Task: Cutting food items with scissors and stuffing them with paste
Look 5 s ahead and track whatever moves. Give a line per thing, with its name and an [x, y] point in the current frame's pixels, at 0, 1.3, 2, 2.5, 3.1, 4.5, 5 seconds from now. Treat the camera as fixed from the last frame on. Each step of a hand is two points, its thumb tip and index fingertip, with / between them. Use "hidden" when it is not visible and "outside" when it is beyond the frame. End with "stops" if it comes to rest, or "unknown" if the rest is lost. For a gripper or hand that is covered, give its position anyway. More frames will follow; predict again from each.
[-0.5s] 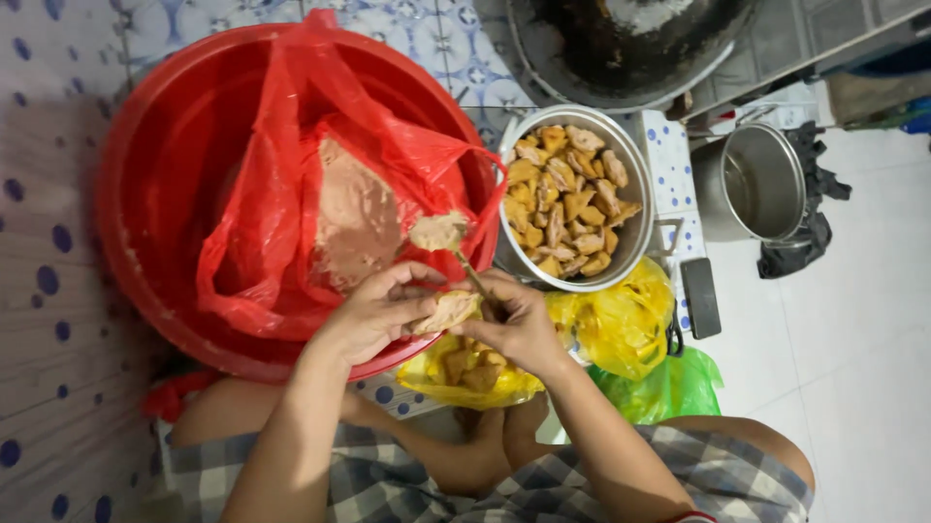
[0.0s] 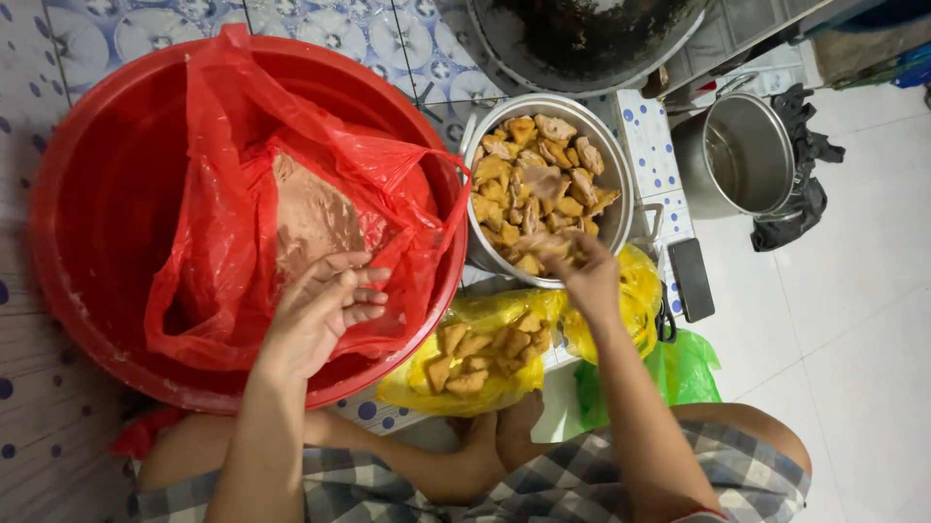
gold metal spoon: [559, 215] [605, 295] [513, 280] [457, 243] [301, 196] [350, 270] [379, 255]
golden fried tofu piece: hidden hidden [486, 323] [438, 292] [304, 268] [268, 231] [271, 231]
left hand: [352, 277]/[367, 258] [455, 336]/[456, 324] [481, 342]/[484, 310] [432, 302]/[426, 280] [291, 274]/[285, 254] [265, 251]/[251, 235] [270, 244]/[264, 227]
right hand: [535, 262]/[552, 242] [575, 332]/[579, 324] [482, 330]/[495, 321] [448, 299]/[447, 286] [317, 262]/[314, 245] [384, 280]/[366, 279] [423, 274]/[403, 259]

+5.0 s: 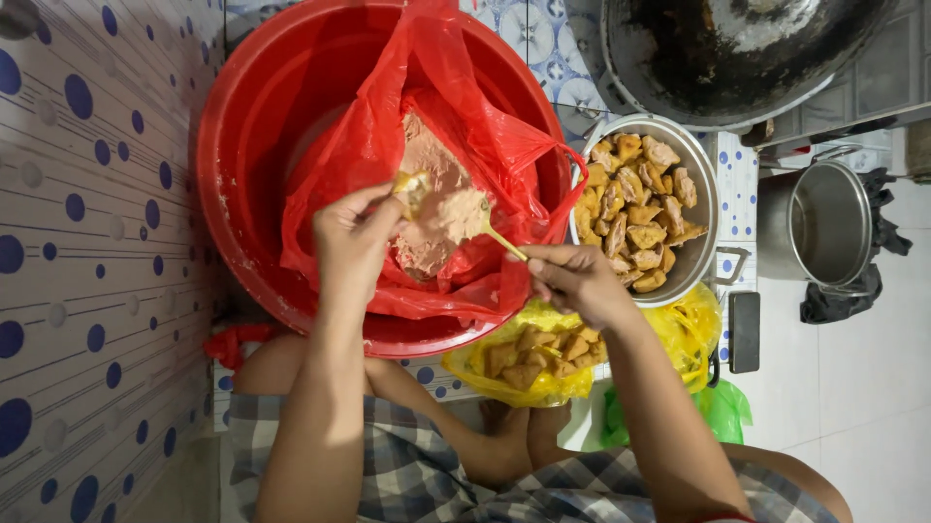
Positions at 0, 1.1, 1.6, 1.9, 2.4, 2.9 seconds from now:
gold metal spoon: [495, 235] [480, 235] [499, 244] [517, 246] [498, 260] [514, 249]
golden fried tofu piece: [409, 189] [433, 218] [405, 182] [430, 184] [461, 219] [460, 228]
left hand: [406, 200]/[402, 183] [422, 209]/[426, 210] [389, 194]/[394, 192] [412, 193]/[410, 184] [452, 232]/[443, 206] [452, 234]/[456, 205]
right hand: [533, 263]/[516, 244] [513, 284]/[497, 254] [533, 296]/[518, 266] [542, 287]/[535, 266] [532, 295]/[518, 280] [549, 283]/[537, 267]

